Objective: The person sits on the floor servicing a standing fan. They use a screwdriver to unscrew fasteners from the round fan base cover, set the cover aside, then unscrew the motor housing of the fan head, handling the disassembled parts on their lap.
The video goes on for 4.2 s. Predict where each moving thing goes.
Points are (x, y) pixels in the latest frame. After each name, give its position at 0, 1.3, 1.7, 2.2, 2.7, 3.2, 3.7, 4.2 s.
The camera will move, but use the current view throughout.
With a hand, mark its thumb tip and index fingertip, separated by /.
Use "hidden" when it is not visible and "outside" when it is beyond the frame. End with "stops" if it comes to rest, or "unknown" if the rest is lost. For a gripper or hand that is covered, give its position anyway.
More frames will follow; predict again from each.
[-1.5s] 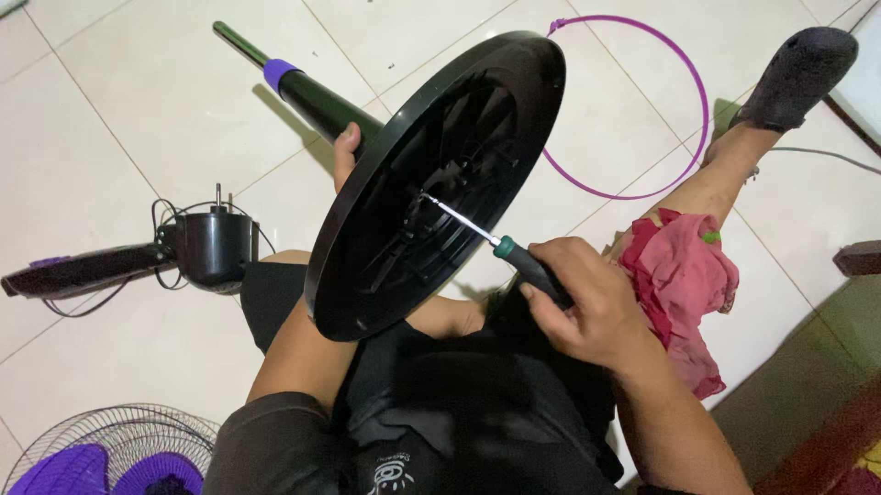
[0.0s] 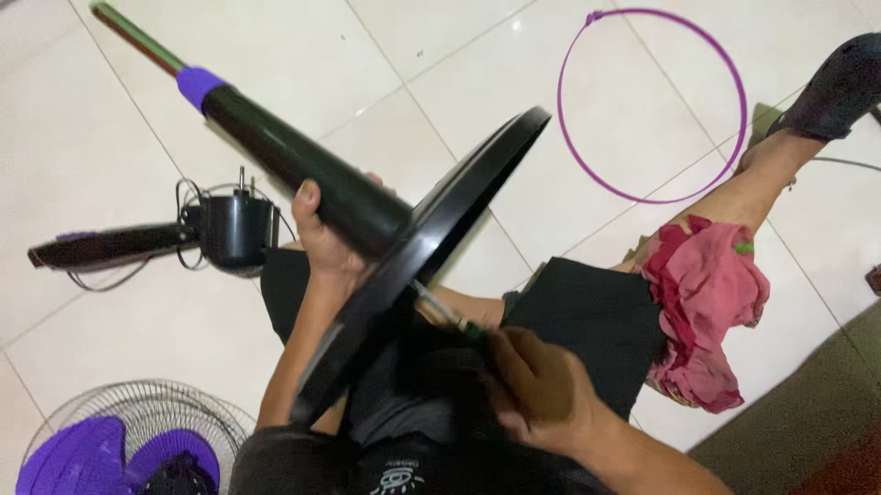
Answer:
black fan stand with round base and pole: (388, 237) (419, 234) (390, 229) (401, 241) (415, 253) (461, 143) stops
green and black screwdriver: (472, 331) (498, 325) (519, 301) (513, 299) (516, 305) (666, 246) (580, 204) hidden
left hand: (305, 188)/(359, 177) (356, 158)/(398, 172) (320, 192)/(366, 201) (333, 204)/(377, 209) (349, 186)/(387, 188) (486, 117)/(446, 84) (515, 120)/(469, 78) (494, 174)/(429, 123)
right hand: (489, 380)/(489, 333) (515, 364)/(523, 325) (531, 343)/(543, 305) (525, 338)/(537, 303) (530, 340)/(524, 313) (631, 260)/(639, 245) (552, 195)/(576, 199) (436, 90)/(486, 14)

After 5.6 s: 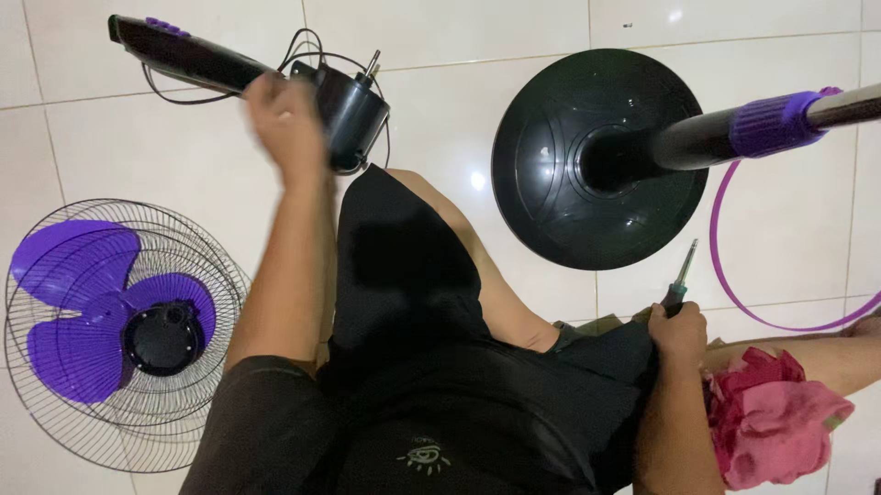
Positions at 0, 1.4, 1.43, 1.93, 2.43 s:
green and black screwdriver: (677, 290) (670, 300) (669, 301) (688, 321) (688, 321)
black fan motor head with purple buttons: (268, 85) (248, 87) (247, 87) (397, 66) (508, 127)
left hand: (295, 36)/(258, 24) (282, 111)/(245, 76) (284, 112)/(248, 74) (419, 164)/(423, 103) (566, 259)/(615, 193)
right hand: (642, 280)/(680, 291) (652, 289)/(694, 280) (657, 288)/(697, 278) (568, 269)/(592, 240) (511, 373)/(535, 262)

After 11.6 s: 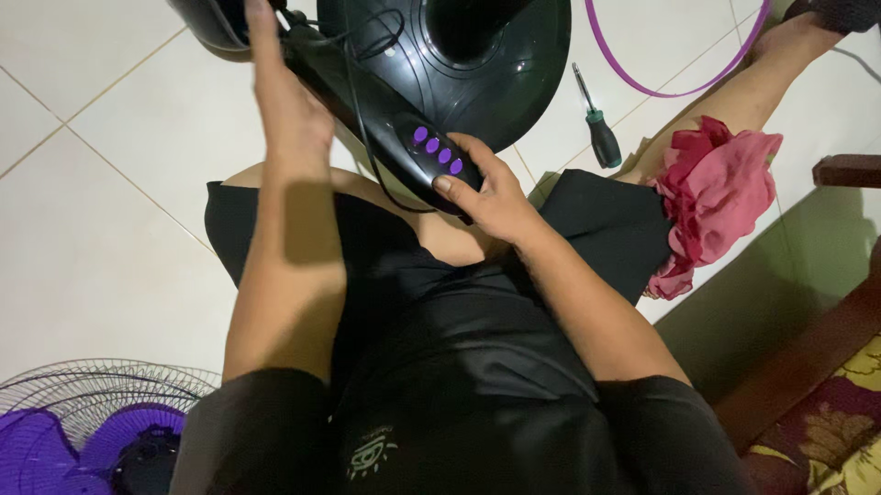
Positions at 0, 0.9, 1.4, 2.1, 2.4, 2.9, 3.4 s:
green and black screwdriver: (595, 118) (609, 122) (595, 124) (515, 165) (510, 172) (496, 182) (476, 172)
black fan motor head with purple buttons: (337, 83) (364, 81) (362, 72) (357, 76) (364, 74) (353, 69) (340, 61)
right hand: (404, 160)/(414, 95) (596, 117)/(621, 92) (575, 114)/(577, 105) (499, 175)/(500, 159) (485, 178)/(489, 167) (440, 188)/(452, 148) (411, 173)/(415, 126)

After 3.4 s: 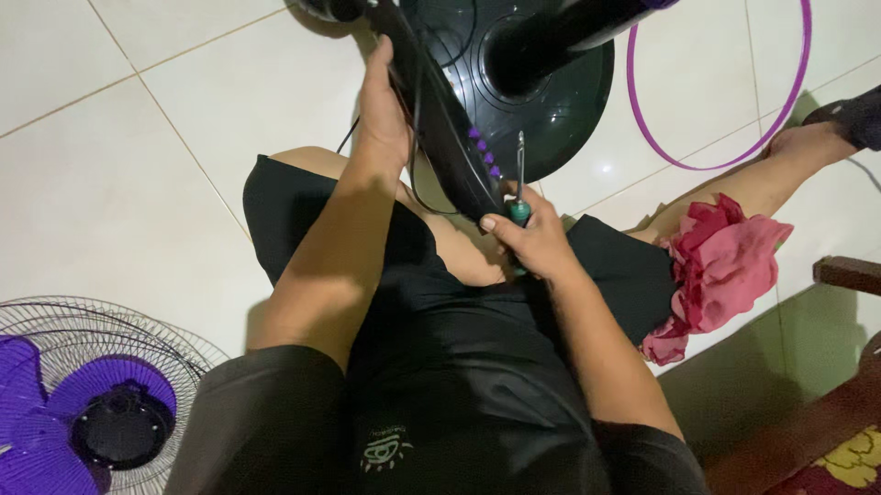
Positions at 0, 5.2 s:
green and black screwdriver: (519, 209) (483, 152)
black fan motor head with purple buttons: (420, 89) (391, 86)
right hand: (456, 198)/(466, 158) (428, 126)/(424, 123)

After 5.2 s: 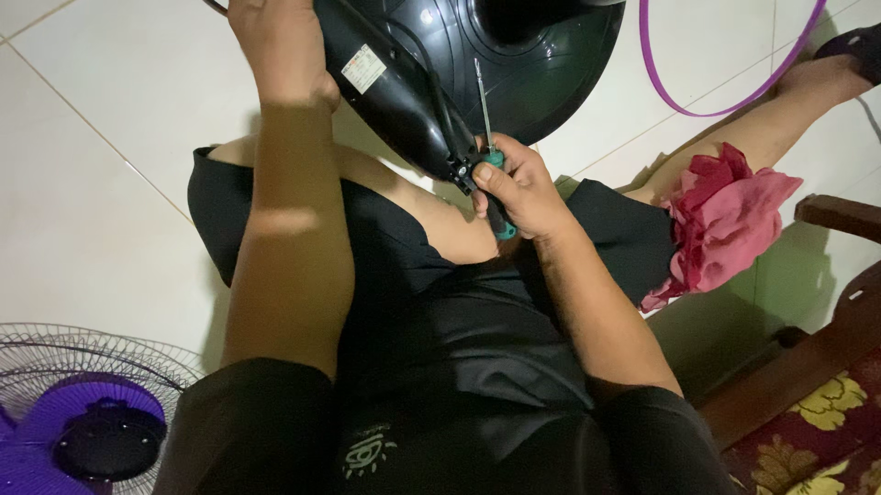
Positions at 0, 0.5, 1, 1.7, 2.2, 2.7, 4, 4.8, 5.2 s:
green and black screwdriver: (493, 157) (485, 158) (510, 143) (531, 185) (529, 195) (552, 196) (705, 66) (769, 242) (607, 313)
black fan motor head with purple buttons: (358, 55) (354, 56) (346, 41) (342, 22) (336, 10) (335, 6) (366, 16) (550, 293) (357, 351)
right hand: (416, 115)/(405, 98) (414, 117)/(403, 100) (422, 112)/(417, 77) (510, 190)/(505, 120) (504, 206)/(499, 140) (522, 203)/(528, 164) (609, 104)/outside (736, 276)/(779, 180) (600, 356)/(601, 293)

